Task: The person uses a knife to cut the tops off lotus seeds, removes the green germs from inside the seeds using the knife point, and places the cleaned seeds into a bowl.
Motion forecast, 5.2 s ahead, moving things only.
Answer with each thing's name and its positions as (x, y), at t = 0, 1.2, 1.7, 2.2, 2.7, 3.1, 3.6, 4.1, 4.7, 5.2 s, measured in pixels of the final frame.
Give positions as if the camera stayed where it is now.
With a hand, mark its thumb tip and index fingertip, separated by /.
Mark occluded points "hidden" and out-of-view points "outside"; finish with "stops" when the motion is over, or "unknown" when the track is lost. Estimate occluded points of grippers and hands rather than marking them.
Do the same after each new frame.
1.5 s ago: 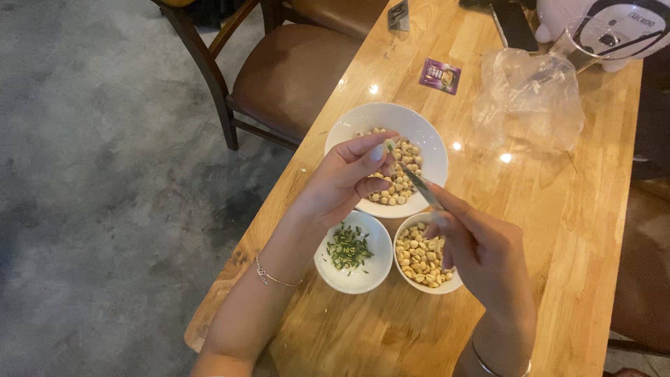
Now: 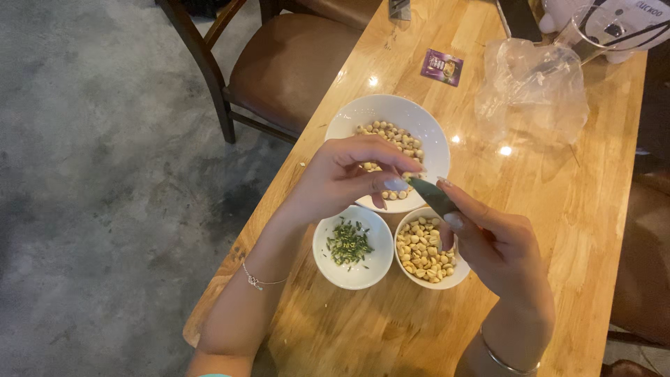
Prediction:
paring knife with orange handle: (450, 210) (410, 217) (404, 223) (465, 212) (465, 199) (462, 192) (456, 191) (454, 192) (447, 193) (421, 189)
pale lotus seed: (407, 178) (363, 218) (364, 222) hidden hidden hidden hidden hidden hidden hidden
pale lotus seed: hidden hidden hidden hidden hidden hidden hidden hidden (384, 162) (398, 145)
left hand: (398, 181)/(414, 164) (358, 226)/(357, 215) (357, 228)/(358, 217) (400, 239)/(401, 230) (370, 161)/(379, 149) (367, 179)/(380, 164) (370, 175)/(376, 171) (373, 182)/(379, 177) (379, 168)/(386, 158) (383, 148)/(390, 119)
right hand: (454, 221)/(444, 184) (376, 229)/(379, 227) (372, 229)/(374, 226) (426, 209)/(425, 210) (435, 197)/(437, 172) (436, 192)/(440, 164) (435, 196)/(436, 165) (433, 198)/(435, 166) (428, 199)/(428, 168) (427, 198)/(405, 176)

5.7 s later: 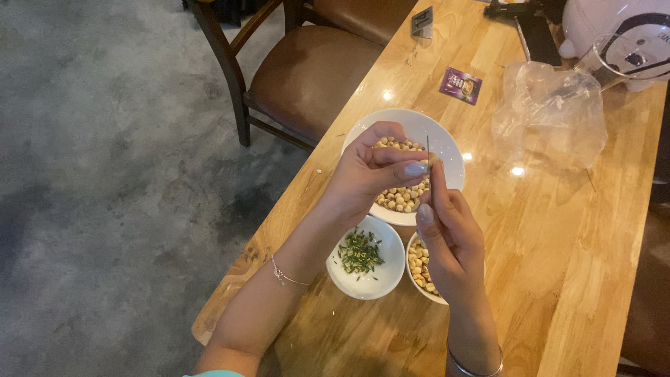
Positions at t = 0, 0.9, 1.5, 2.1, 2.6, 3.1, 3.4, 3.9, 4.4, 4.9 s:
paring knife with orange handle: (431, 201) (446, 208) (446, 201) (446, 197) (450, 203) (443, 208) (435, 197) (441, 204) (448, 222) (446, 219)
pale lotus seed: (427, 164) (437, 174) (436, 164) (420, 141) (425, 146) (422, 149) (434, 163) (440, 174) (440, 185) (440, 193)
left hand: (411, 166)/(406, 139) (418, 178)/(384, 186) (422, 168)/(386, 158) (403, 146)/(394, 132) (408, 151)/(392, 134) (409, 156)/(395, 140) (418, 164)/(396, 154) (429, 179)/(422, 163) (424, 187)/(388, 171) (422, 194)/(379, 182)
right hand: (424, 211)/(432, 168) (439, 217)/(445, 176) (455, 205)/(434, 180) (466, 186)/(441, 168) (471, 193)/(438, 168) (468, 197)/(432, 173) (449, 203)/(431, 165) (462, 208)/(426, 189) (474, 219)/(452, 170) (465, 224)/(434, 183)

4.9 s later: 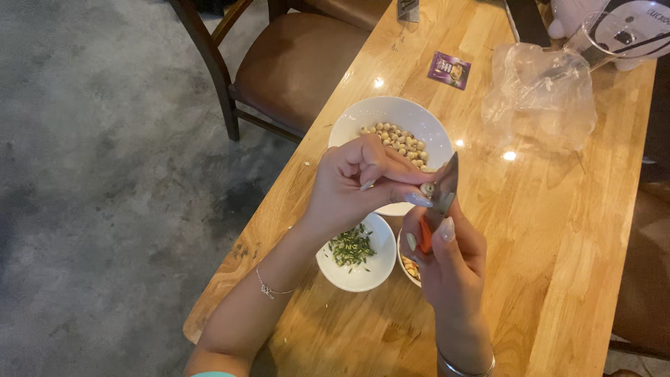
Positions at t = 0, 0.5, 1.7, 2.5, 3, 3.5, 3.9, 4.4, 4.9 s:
paring knife with orange handle: (433, 216) (428, 217) (438, 214) (438, 206) (468, 232) (452, 211) (434, 202) (435, 218) (434, 221)
pale lotus seed: (427, 190) (423, 191) (432, 188) (435, 181) (413, 162) (399, 160) (391, 158) (386, 182) (387, 192)
left hand: (409, 191)/(363, 179) (409, 193)/(356, 189) (427, 199)/(373, 210) (425, 182)/(386, 194) (405, 165)/(380, 165) (390, 154)/(373, 152) (383, 156)/(358, 153) (380, 181)/(347, 169) (380, 190)/(352, 170)
right hand: (453, 222)/(422, 178) (448, 218)/(421, 174) (458, 211)/(424, 180) (461, 204)/(436, 165) (492, 237)/(460, 204) (464, 220)/(445, 192) (449, 212)/(428, 188) (450, 222)/(425, 203) (447, 227)/(422, 211)

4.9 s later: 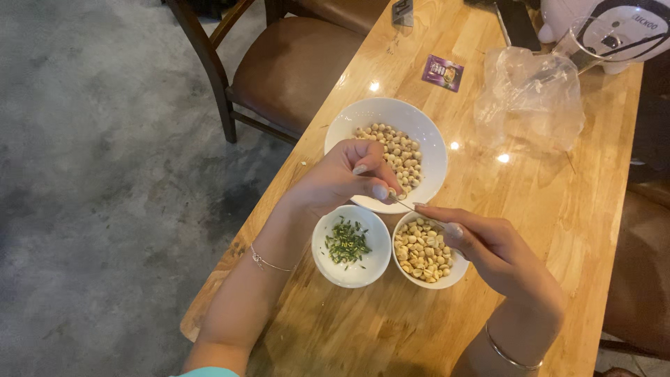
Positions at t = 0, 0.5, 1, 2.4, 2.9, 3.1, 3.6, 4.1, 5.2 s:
paring knife with orange handle: (438, 222) (445, 226) (455, 211) (459, 202) (443, 186) (435, 183) (438, 187) (431, 191) (444, 185)
pale lotus seed: hidden hidden hidden hidden (412, 156) (428, 159) (432, 158) (420, 161) (419, 149)
left hand: (385, 191)/(358, 170) (392, 185)/(368, 166) (392, 191)/(374, 175) (364, 168)/(366, 166) (402, 159)/(408, 156) (415, 159)/(432, 150) (419, 163)/(433, 145) (407, 160)/(423, 151) (403, 150)/(422, 137)
right hand: (450, 228)/(425, 212) (455, 232)/(434, 212) (465, 216)/(444, 196) (467, 206)/(452, 183) (444, 194)/(440, 166) (437, 191)/(436, 159) (445, 192)/(441, 157) (435, 197)/(438, 160) (461, 183)/(447, 159)

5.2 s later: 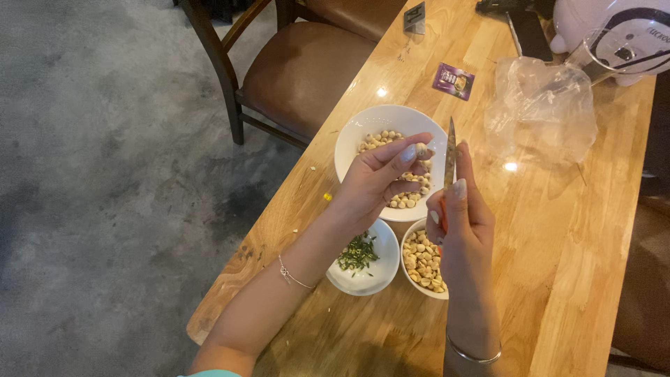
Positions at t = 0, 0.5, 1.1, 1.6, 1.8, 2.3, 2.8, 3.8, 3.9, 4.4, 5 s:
paring knife with orange handle: (448, 186) (435, 185) (427, 185) (427, 187) (428, 192) (430, 195) (429, 211) (467, 207) (479, 228) (470, 213) (465, 213)
pale lotus seed: (423, 151) (416, 147) (420, 156) (422, 158) (425, 163) (428, 167) (427, 183) (429, 162) (422, 156) (423, 167) (418, 173)
left hand: (408, 152)/(426, 140) (405, 149)/(422, 137) (406, 160)/(422, 143) (410, 162)/(424, 146) (412, 169)/(426, 151) (418, 172)/(429, 147) (421, 195)/(421, 180) (415, 165)/(436, 157) (411, 162)/(433, 155) (412, 171)/(435, 161) (409, 177)/(429, 164)
right hand: (464, 184)/(450, 161) (450, 186)/(442, 149) (438, 185)/(430, 152) (440, 188)/(428, 163) (443, 189)/(424, 173) (441, 196)/(433, 161) (440, 218)/(432, 170) (491, 207)/(457, 195) (501, 226)/(470, 197) (484, 221)/(464, 204) (477, 216)/(460, 199)

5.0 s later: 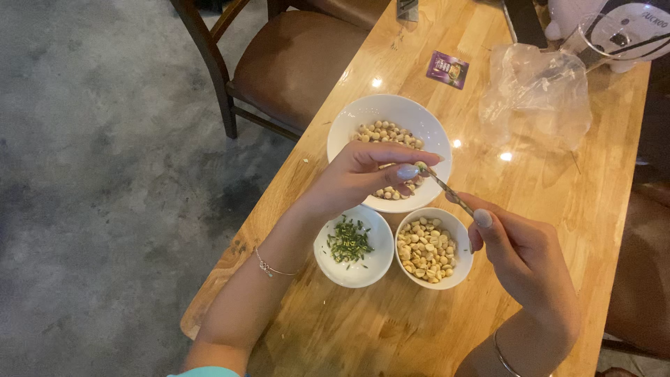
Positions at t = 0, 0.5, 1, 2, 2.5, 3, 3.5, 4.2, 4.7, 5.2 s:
paring knife with orange handle: (468, 209) (462, 212) (453, 228) (431, 242) (443, 246) (525, 212) (500, 206) (432, 186) stops
pale lotus seed: (421, 168) (417, 179) (406, 201) (373, 215) (379, 202) hidden hidden hidden hidden hidden
pale lotus seed: hidden hidden hidden hidden hidden hidden hidden (409, 152) (421, 156) (424, 158)
left hand: (412, 172)/(433, 158) (405, 183)/(428, 169) (395, 205)/(415, 191) (367, 220)/(368, 211) (374, 208)/(372, 200) (389, 184)/(410, 182) (391, 192)/(406, 180) (396, 155)/(402, 136) (405, 156)/(410, 139) (409, 157)/(397, 153)
right hand: (481, 213)/(464, 195) (476, 216)/(457, 201) (470, 224)/(440, 223) (430, 243)/(426, 240) (435, 249)/(437, 241) (517, 211)/(524, 195) (489, 199)/(494, 183) (436, 192)/(433, 157) (434, 190)/(436, 155) (436, 192)/(439, 160)

